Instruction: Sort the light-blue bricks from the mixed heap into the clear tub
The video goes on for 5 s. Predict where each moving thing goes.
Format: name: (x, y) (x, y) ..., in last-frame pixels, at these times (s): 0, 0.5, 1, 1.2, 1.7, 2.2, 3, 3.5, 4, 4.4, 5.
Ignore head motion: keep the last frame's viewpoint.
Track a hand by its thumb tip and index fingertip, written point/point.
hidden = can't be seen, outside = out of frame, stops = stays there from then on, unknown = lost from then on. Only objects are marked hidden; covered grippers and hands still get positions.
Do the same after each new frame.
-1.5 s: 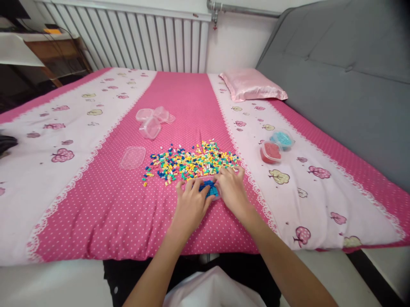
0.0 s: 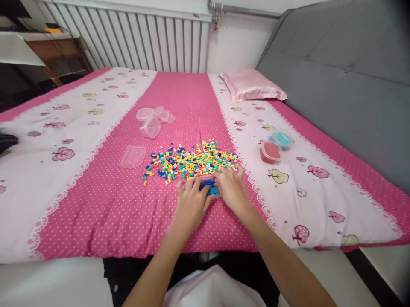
left hand: (213, 195)/(211, 189) (213, 195)/(211, 189) (213, 195)/(211, 188) (213, 195)/(212, 189) (160, 180)/(163, 176) (165, 180)/(167, 179) (194, 186)/(195, 179) (188, 194)/(192, 190) (190, 196)/(194, 188) (189, 196)/(192, 194) (181, 193)/(184, 186)
right hand: (217, 179)/(213, 181) (217, 179)/(214, 183) (218, 180)/(214, 182) (217, 179)/(213, 183) (233, 183)/(229, 179) (226, 185)/(228, 179) (202, 187)/(195, 184) (193, 191)/(196, 190) (191, 192)/(194, 187) (190, 190)/(193, 184) (220, 180)/(218, 180)

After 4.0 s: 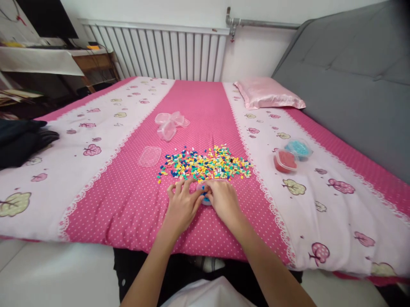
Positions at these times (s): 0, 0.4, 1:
left hand: (201, 196)/(205, 189) (200, 196)/(203, 194) (193, 192)/(196, 186)
right hand: (202, 193)/(205, 188) (201, 191)/(204, 185) (231, 183)/(229, 183)

